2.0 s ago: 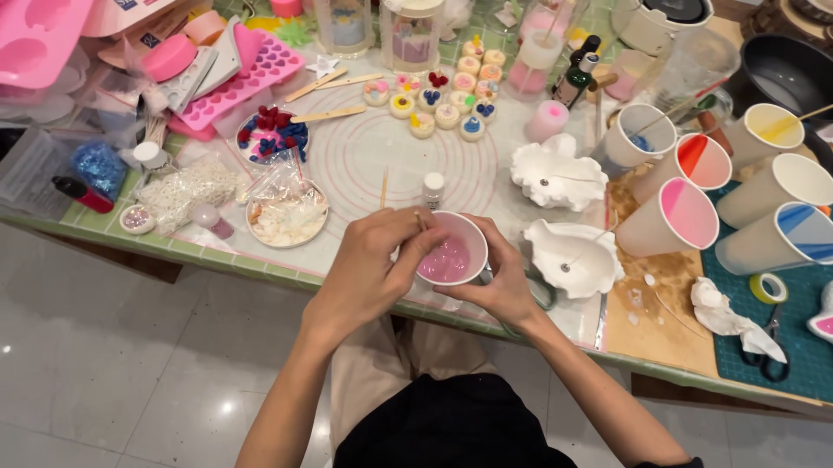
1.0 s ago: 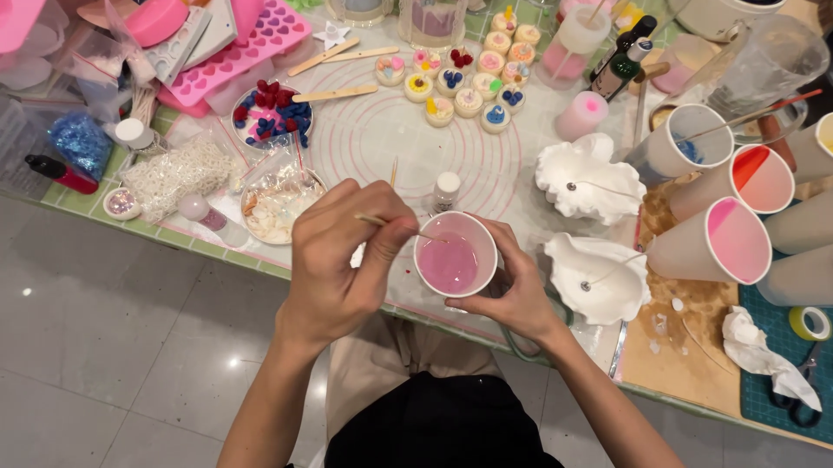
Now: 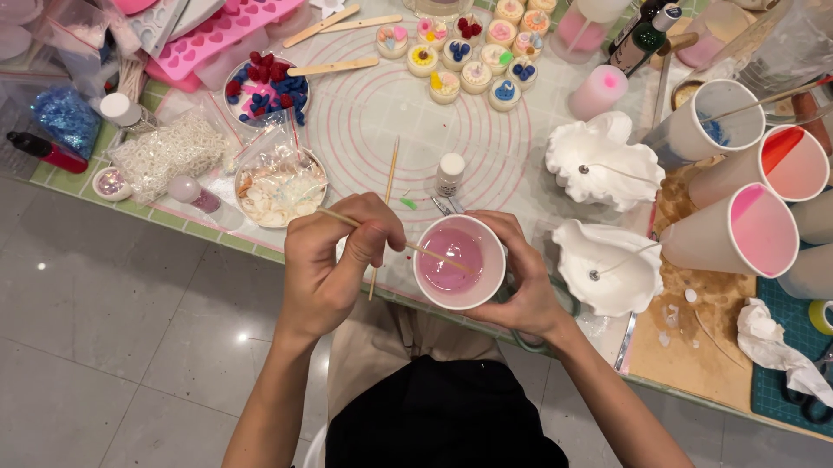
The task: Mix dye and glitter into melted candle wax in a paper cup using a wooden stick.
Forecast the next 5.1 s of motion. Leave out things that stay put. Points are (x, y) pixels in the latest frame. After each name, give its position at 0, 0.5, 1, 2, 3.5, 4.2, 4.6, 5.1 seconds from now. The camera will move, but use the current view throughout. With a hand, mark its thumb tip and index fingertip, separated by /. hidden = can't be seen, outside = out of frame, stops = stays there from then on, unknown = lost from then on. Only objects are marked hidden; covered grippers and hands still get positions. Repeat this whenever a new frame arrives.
paper cup of pink wax: (459, 261) (463, 260) (463, 250) stops
wax-stained wooden stirring stick: (398, 242) (426, 275) (432, 278) (402, 339) stops
small vial of pink glitter: (203, 199) (203, 199) (203, 199) (203, 199) (203, 199) (381, 338) (474, 381) (480, 350)
frosted vial cap: (185, 189) (185, 189) (185, 189) (185, 189) (185, 189) (402, 329) (502, 384) (511, 352)
small round jar of chunky glitter: (112, 185) (112, 185) (112, 185) (114, 195) (357, 266) stops
clear round jar lid: (111, 182) (111, 182) (111, 182) (113, 191) (356, 263) stops
left hand: (387, 224)/(388, 250) (433, 250)/(432, 253) (449, 222)/(444, 228) (115, 205)/(76, 178) (248, 232)/(214, 216) (401, 347)/(386, 313) (483, 390)/(480, 355) (483, 362)/(489, 335)
right hand: (460, 310)/(468, 221) (460, 308)/(470, 222) (457, 301)/(472, 216) (505, 306)/(529, 203) (601, 273)/(580, 253) (487, 350)/(485, 296) (495, 392)/(495, 349) (505, 376)/(498, 321)

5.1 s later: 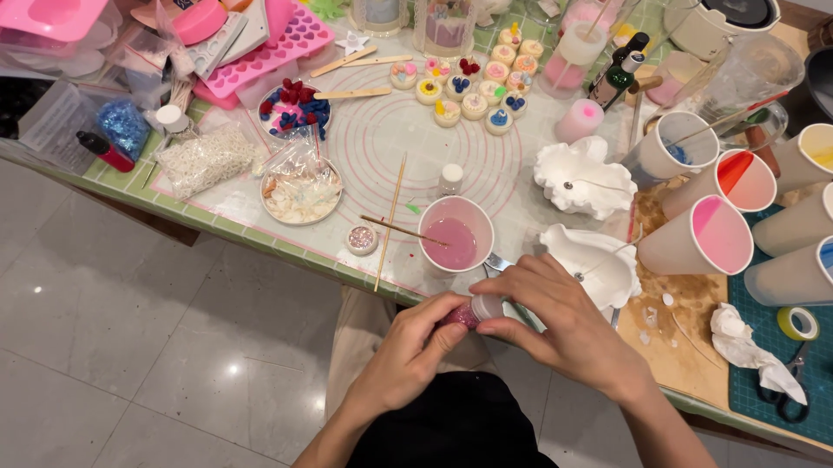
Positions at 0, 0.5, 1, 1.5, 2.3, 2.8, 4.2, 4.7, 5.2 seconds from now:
small vial of pink glitter: (462, 315) (452, 287) (444, 225) (440, 228) (434, 233) (433, 235) (469, 245) (449, 245) (421, 255)
frosted vial cap: (487, 307) (527, 242) hidden hidden hidden hidden (493, 236) (467, 236) (450, 248)
left hand: (465, 327)/(471, 308) (439, 298)/(460, 288) (439, 239)/(440, 212) (434, 242)/(436, 217) (428, 250)/(433, 222) (423, 251)/(428, 223) (452, 251)/(466, 243) (432, 249)/(448, 243) (431, 268)/(428, 242)
right hand: (483, 335)/(477, 286) (523, 273)/(511, 234) (481, 302)/(486, 201) (470, 304)/(470, 204) (464, 303)/(454, 210) (462, 301)/(450, 219) (491, 245)/(508, 228) (477, 255)/(465, 203) (467, 263)/(455, 204)

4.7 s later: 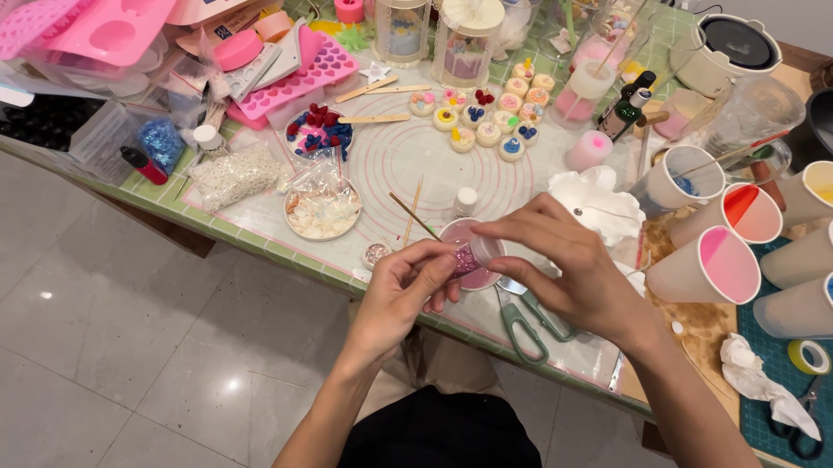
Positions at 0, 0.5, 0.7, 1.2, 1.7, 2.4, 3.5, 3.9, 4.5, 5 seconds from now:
paper cup of pink wax: (469, 252) (469, 252) (469, 252) (469, 252) (470, 257) (474, 257) (473, 266) (474, 263) (472, 261) (474, 271)
wax-stained wooden stirring stick: (422, 224) (422, 224) (422, 224) (422, 224) (422, 224) (462, 255) (514, 198) (521, 171) (499, 176) (476, 224)
small vial of pink glitter: (467, 257) (440, 267) (440, 277) (208, 207) (249, 211) (262, 207) stops
frosted vial cap: (485, 248) (468, 261) (469, 275) (199, 188) (249, 196) stops
left hand: (448, 263)/(463, 259) (447, 281)/(445, 256) (448, 288)/(444, 260) (213, 212)/(195, 188) (262, 209)/(236, 202) (478, 257)/(486, 251) (529, 192)/(508, 202) (532, 173)/(520, 182) (513, 175)/(498, 179) (484, 232)/(473, 230)
right hand: (492, 269)/(483, 220) (483, 275)/(474, 220) (470, 270)/(469, 245) (504, 274)/(519, 214) (452, 301)/(475, 232) (458, 298)/(477, 236) (461, 298)/(480, 239) (461, 299)/(480, 237) (462, 300)/(478, 235) (462, 313)/(480, 241)

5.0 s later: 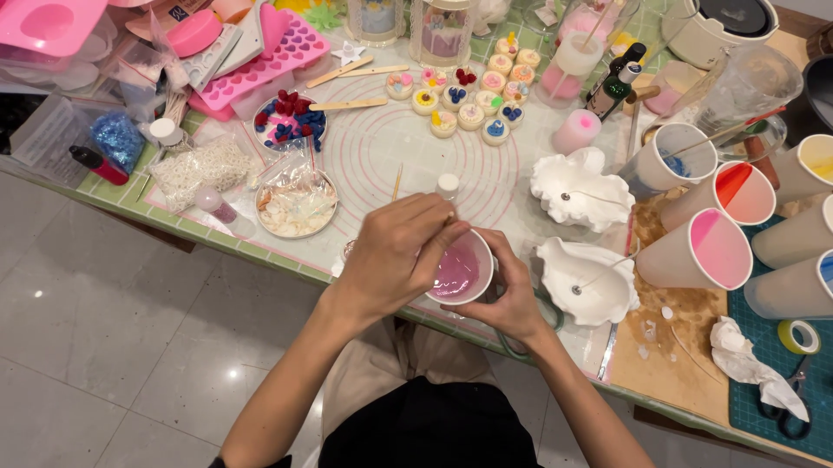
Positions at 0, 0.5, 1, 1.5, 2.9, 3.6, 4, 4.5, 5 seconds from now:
paper cup of pink wax: (457, 266) (457, 270) (437, 244) (461, 271) (456, 267) (461, 259) stops
wax-stained wooden stirring stick: (449, 225) (447, 258) (462, 245) (478, 232) hidden (479, 206) (470, 229) (460, 222) (459, 227)
left hand: (462, 229)/(450, 227) (464, 246)/(458, 242) (547, 282)/(542, 264) (491, 245)/(476, 245) (465, 252)/(457, 252) (485, 217)/(474, 216) (478, 223)/(463, 229) (469, 215)/(461, 223) (470, 217)/(460, 222)
right hand: (447, 309)/(463, 233) (448, 309)/(464, 235) (458, 296)/(468, 252) (449, 308)/(467, 234) (448, 306)/(464, 231) (441, 295)/(465, 223) stops

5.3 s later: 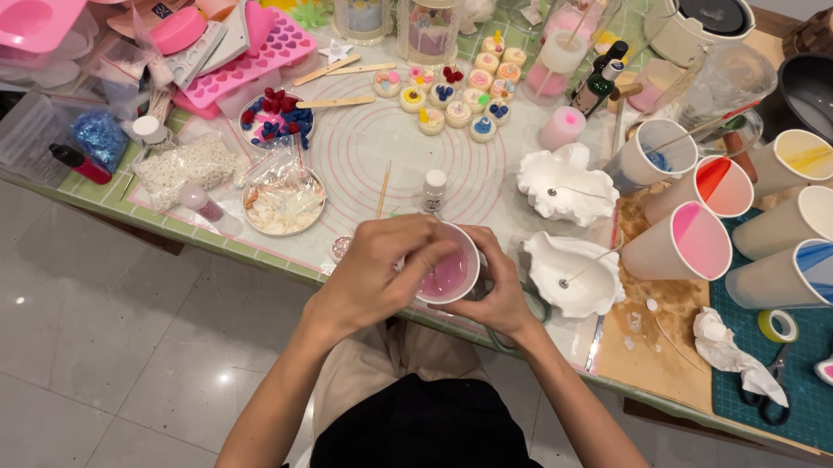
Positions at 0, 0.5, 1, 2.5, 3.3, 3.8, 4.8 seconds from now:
paper cup of pink wax: (442, 263) (439, 263) (442, 262) (446, 250) stops
wax-stained wooden stirring stick: (433, 263) (403, 238) (412, 239) (406, 219) stops
small round jar of chunky glitter: (341, 248) hidden hidden (344, 257) (357, 273) (409, 334) (413, 322)
clear round jar lid: (341, 246) hidden hidden (342, 256) (352, 275) (408, 335) (420, 326)
left hand: (444, 247)/(442, 246) (411, 229)/(407, 235) (424, 237)/(420, 243) (352, 270)/(354, 236) (362, 293)/(355, 242) (405, 359)/(422, 307) (413, 358)/(429, 300)
right hand: (436, 304)/(451, 231) (434, 309)/(450, 232) (435, 307)/(452, 231) (435, 290)/(455, 224) (432, 346)/(413, 326) (439, 321)/(406, 324) (441, 310)/(402, 314)

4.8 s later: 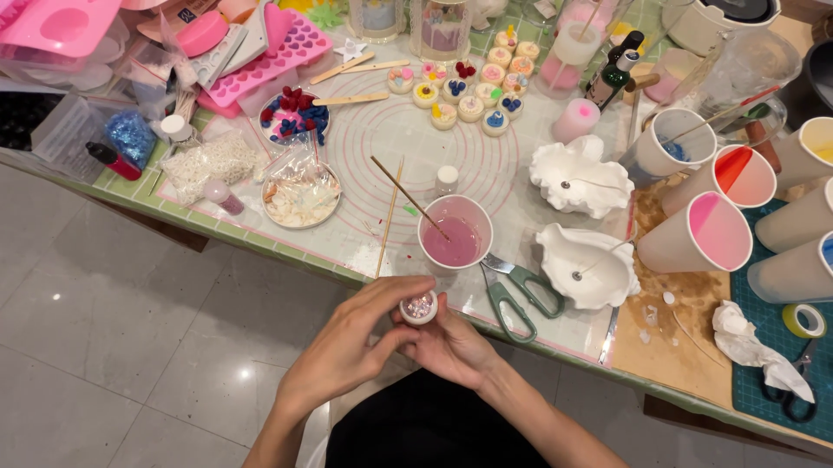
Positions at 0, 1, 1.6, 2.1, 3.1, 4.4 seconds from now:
pale wooden skewer: (389, 225) (389, 225) (387, 221) (309, 211) (484, 257) (377, 278)
small round jar of chunky glitter: (418, 308) (451, 301) (536, 228) (522, 218) (543, 194) (503, 219)
clear round jar lid: (418, 304) (354, 232) stops
left hand: (415, 339)/(430, 283) (363, 246)/(357, 210) (379, 274)/(369, 265) (216, 238)/(214, 225) (473, 289)/(487, 277) (350, 297)/(363, 284)
right hand: (445, 297)/(407, 301) (480, 298)/(428, 290) (569, 231)/(519, 210) (554, 218)/(508, 201) (581, 195)/(523, 179) (533, 214)/(493, 203)

